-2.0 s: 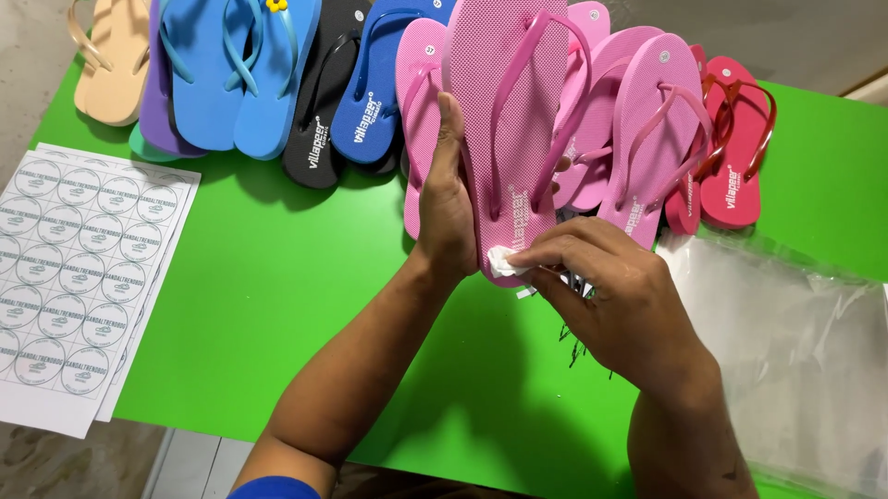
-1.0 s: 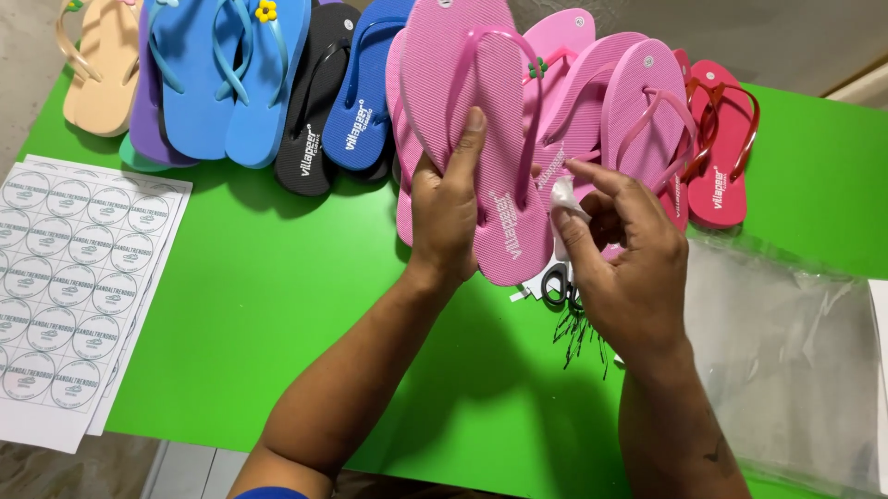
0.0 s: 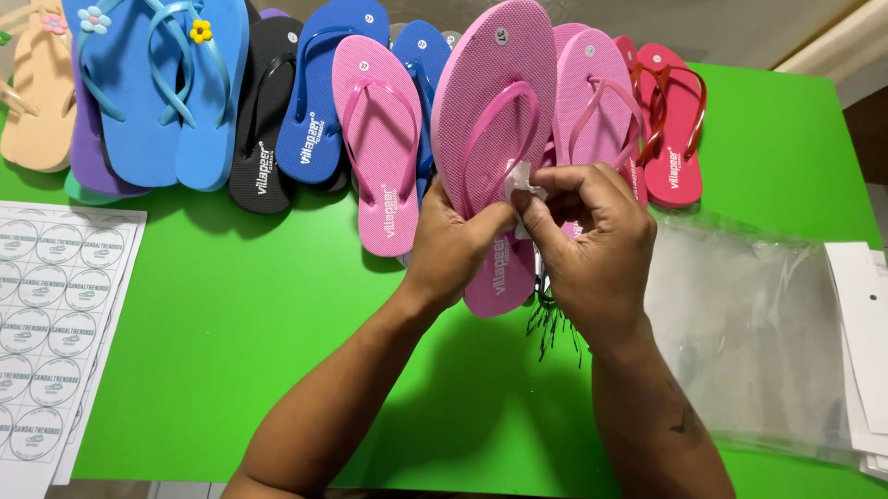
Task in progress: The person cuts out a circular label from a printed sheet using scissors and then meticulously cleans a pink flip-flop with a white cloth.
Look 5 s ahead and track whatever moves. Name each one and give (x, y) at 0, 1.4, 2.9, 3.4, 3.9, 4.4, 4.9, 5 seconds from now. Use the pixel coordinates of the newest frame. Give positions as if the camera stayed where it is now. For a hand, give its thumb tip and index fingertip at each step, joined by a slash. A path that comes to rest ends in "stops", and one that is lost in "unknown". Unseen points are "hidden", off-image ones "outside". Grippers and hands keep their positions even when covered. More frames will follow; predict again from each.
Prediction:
pink flip-flop: (495, 155) (372, 125) (434, 154) (446, 170) (526, 193) (505, 328) (493, 285) (491, 277)
small white cloth: (520, 184) (483, 216) (556, 172) (546, 178) (649, 152) (566, 256) (623, 219) (628, 205)
left hand: (520, 201)/(521, 184) (423, 158)/(418, 153) (429, 130)/(444, 103) (389, 121)/(465, 104) (510, 184)/(518, 157) (507, 338)/(552, 276) (493, 284)/(525, 217) (498, 271)/(521, 207)
right hand: (520, 191)/(534, 179) (487, 222)/(493, 219) (550, 183)/(565, 172) (534, 188)/(552, 174) (640, 153)/(658, 137) (576, 264)/(549, 251) (619, 227)/(602, 209) (626, 214)/(611, 193)

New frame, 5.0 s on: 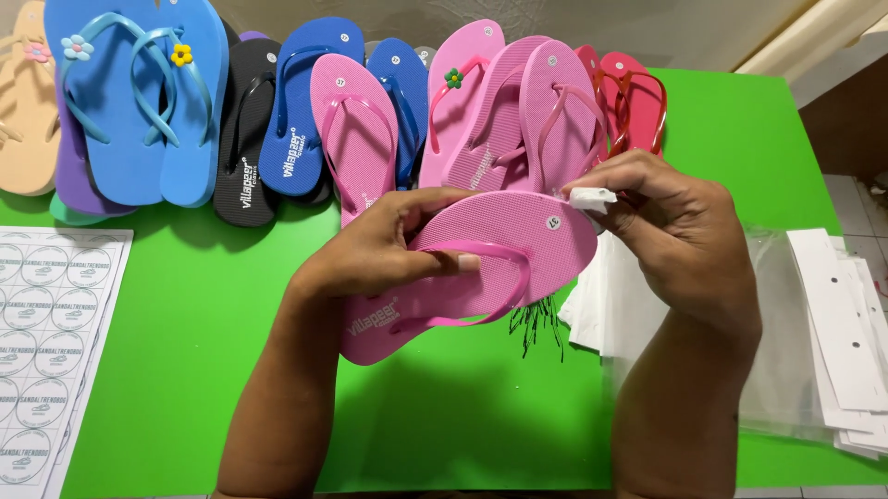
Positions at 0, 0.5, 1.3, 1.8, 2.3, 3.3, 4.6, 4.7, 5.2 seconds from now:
pink flip-flop: (469, 274) (478, 239) (425, 172) (350, 150) (327, 148) (372, 243) (286, 315) (285, 315) (289, 327)
small white cloth: (591, 200) (604, 139) (470, 222) (459, 246) (462, 238) (491, 296) (493, 299) (496, 297) (504, 292)
left hand: (474, 267)/(495, 207) (485, 218)/(495, 183) (411, 135)/(399, 107) (307, 113)/(290, 95) (278, 123)/(255, 118) (366, 217)/(329, 188) (328, 357)/(293, 324) (328, 356)/(294, 325) (312, 330)/(275, 309)
right hand: (591, 208)/(575, 189) (603, 141)/(611, 125) (471, 221)/(470, 208) (459, 252)/(460, 237) (465, 236)/(469, 227) (494, 305)/(493, 297) (497, 300)/(495, 293) (500, 298)/(497, 292) (507, 295)/(505, 287)

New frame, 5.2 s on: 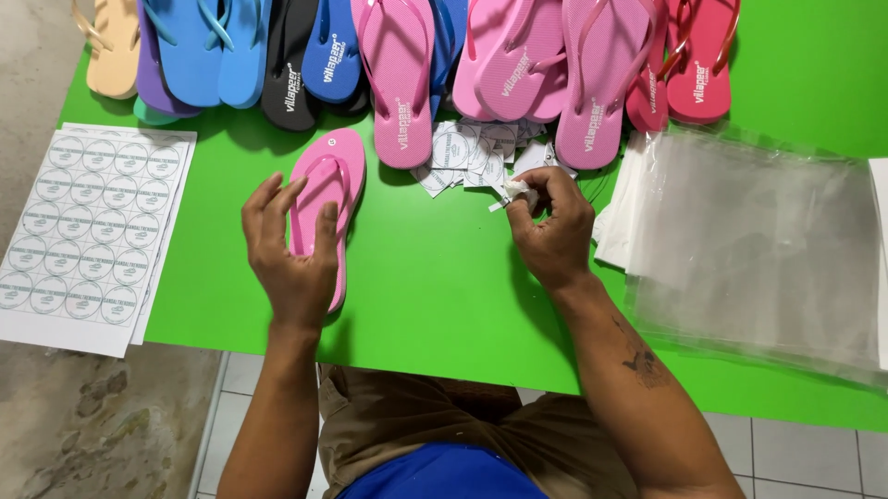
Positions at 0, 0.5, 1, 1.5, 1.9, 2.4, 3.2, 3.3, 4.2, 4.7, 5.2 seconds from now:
pink flip-flop: (398, 69) (398, 69) (384, 30) (566, 38) (548, 59) (534, 78) (497, 89) (492, 81) (508, 107) (483, 91) (493, 93)
small white cloth: (519, 191) (518, 191) (509, 182) (679, 11) (624, 27) (625, 20) (557, 34) (547, 32) (560, 80) (535, 122) (518, 103)
left hand: (333, 204)/(301, 181) (375, 61)/(335, 30) (375, 23)/(364, 25) (524, 49)/(510, 53) (514, 16)/outside (517, 32)/(534, 19) (491, 8)/(498, 4) outside/(485, 11) (521, 45)/(527, 48) (468, 9)/(478, 11) outside
right hand: (523, 195)/(520, 185) (524, 197)/(521, 187) (504, 187)/(511, 172) (658, 15)/outside (594, 46)/(615, 18) (600, 41)/(635, 18) (570, 39)/(556, 15) (562, 40)/(547, 16) (580, 76)/(558, 58) (550, 112)/(521, 109) (524, 119)/(508, 93)

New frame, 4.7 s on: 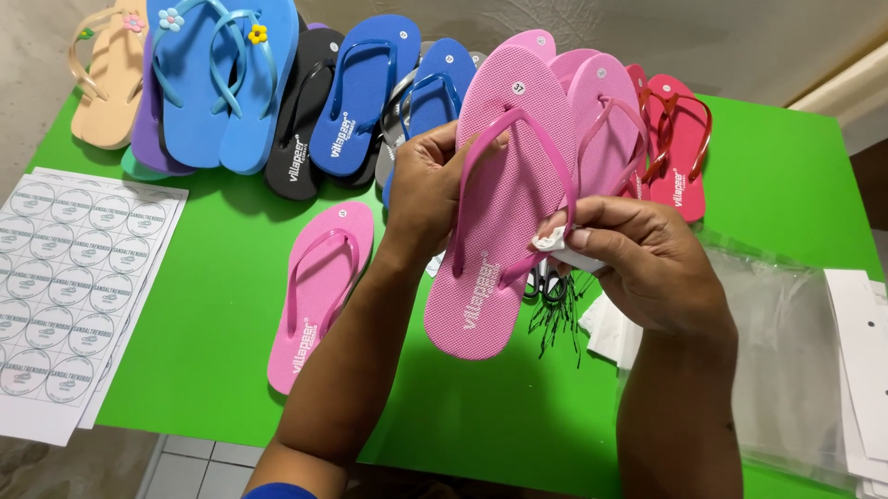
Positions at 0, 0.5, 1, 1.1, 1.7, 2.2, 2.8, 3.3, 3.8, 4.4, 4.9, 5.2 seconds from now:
pink flip-flop: (505, 202) (512, 201) (529, 185) (542, 198) (505, 202) (506, 174) (514, 179) (493, 181) (539, 224) (564, 276) (567, 268) (562, 260)
small white cloth: (561, 245) (547, 229) (647, 169) (646, 161) (528, 195) (567, 190) (533, 229) (514, 250) (686, 152) (572, 226) (652, 166) (673, 164)
left hand: (503, 137)/(510, 136) (469, 104)/(495, 88) (510, 126)/(517, 144) (539, 140)/(552, 143) (520, 126)/(514, 124) (485, 122)/(507, 113) (512, 130)/(519, 115) (446, 103)/(470, 87) (570, 182)/(576, 153) (613, 267)/(629, 217) (618, 266)/(633, 198) (609, 252)/(616, 198)
right hand: (576, 238)/(547, 231) (554, 245)/(536, 216) (637, 174)/(677, 136) (638, 167)/(663, 153) (549, 204)/(538, 184) (557, 200)/(568, 178) (552, 241)/(547, 214) (533, 265)/(521, 237) (682, 165)/(721, 132) (595, 224)/(588, 211) (651, 163)/(672, 161) (670, 160)/(689, 158)

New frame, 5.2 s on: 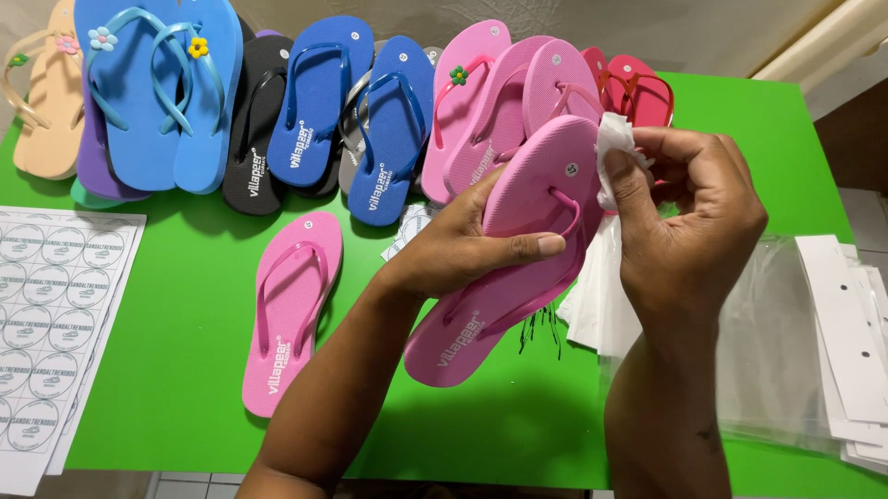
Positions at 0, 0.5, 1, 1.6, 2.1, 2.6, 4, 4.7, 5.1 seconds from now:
pink flip-flop: (516, 256) (513, 233) (490, 223) (500, 224) (513, 238) (514, 239) (485, 215) (497, 225) (493, 221)
small white cloth: (617, 148) (623, 140) (550, 205) (553, 174) (518, 180) (580, 150) (531, 203) (592, 146) (536, 171)
left hand: (560, 245)/(566, 187) (526, 176)/(545, 154) (458, 141)/(461, 140) (478, 160)/(468, 129) (515, 174)/(501, 138) (523, 181)/(505, 141) (468, 152)/(450, 117) (488, 164)/(474, 127) (492, 161)/(463, 126)
right hand: (614, 144)/(633, 141) (618, 132)/(641, 133) (543, 211)/(538, 180) (560, 176)/(567, 161) (525, 192)/(524, 178) (567, 153)/(593, 149) (533, 213)/(542, 199) (586, 137)/(605, 138) (531, 174)/(552, 163)

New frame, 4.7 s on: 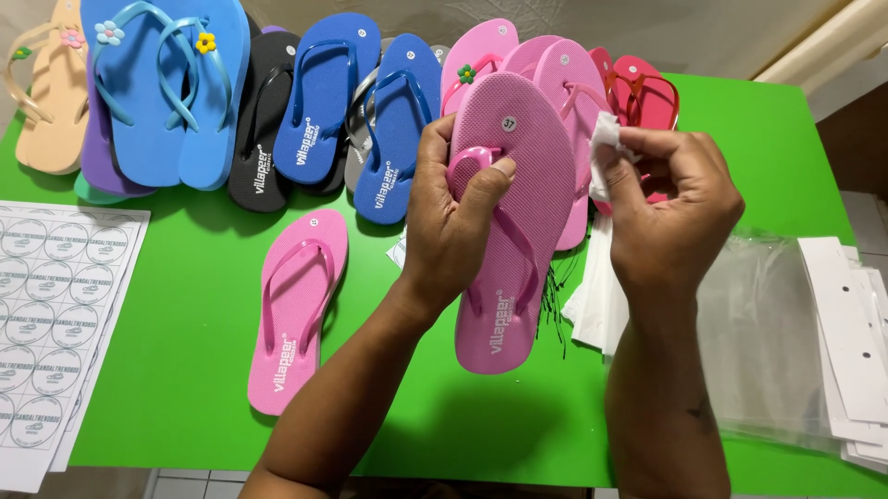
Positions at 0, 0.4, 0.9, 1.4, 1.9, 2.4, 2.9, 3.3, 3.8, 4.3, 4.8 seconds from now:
pink flip-flop: (511, 223) (506, 219) (516, 228) (512, 229) (530, 227) (554, 229) (512, 202) (517, 197) (481, 169) (525, 169) (472, 142)
small white cloth: (605, 146) (551, 170) (607, 141) (596, 148) (652, 138) (686, 140) (586, 177) (526, 165) (494, 242) (539, 187) (491, 229)
left hand: (503, 163)/(488, 125) (507, 159)/(476, 124) (505, 162)/(481, 131) (513, 165)/(488, 132) (467, 154)/(518, 132) (492, 153)/(557, 139) (442, 144)/(509, 124) (479, 150)/(554, 131) (416, 118)/(481, 80) (467, 140)/(544, 134) (406, 110)/(493, 89)
right hand: (599, 136)/(619, 138) (545, 173)/(566, 162) (599, 140)/(621, 136) (596, 144)/(608, 138) (641, 141)/(658, 121) (683, 135)/(719, 104) (583, 183)/(613, 174) (552, 192)/(546, 166) (508, 257)/(490, 227) (546, 207)/(541, 170) (500, 243)/(488, 215)

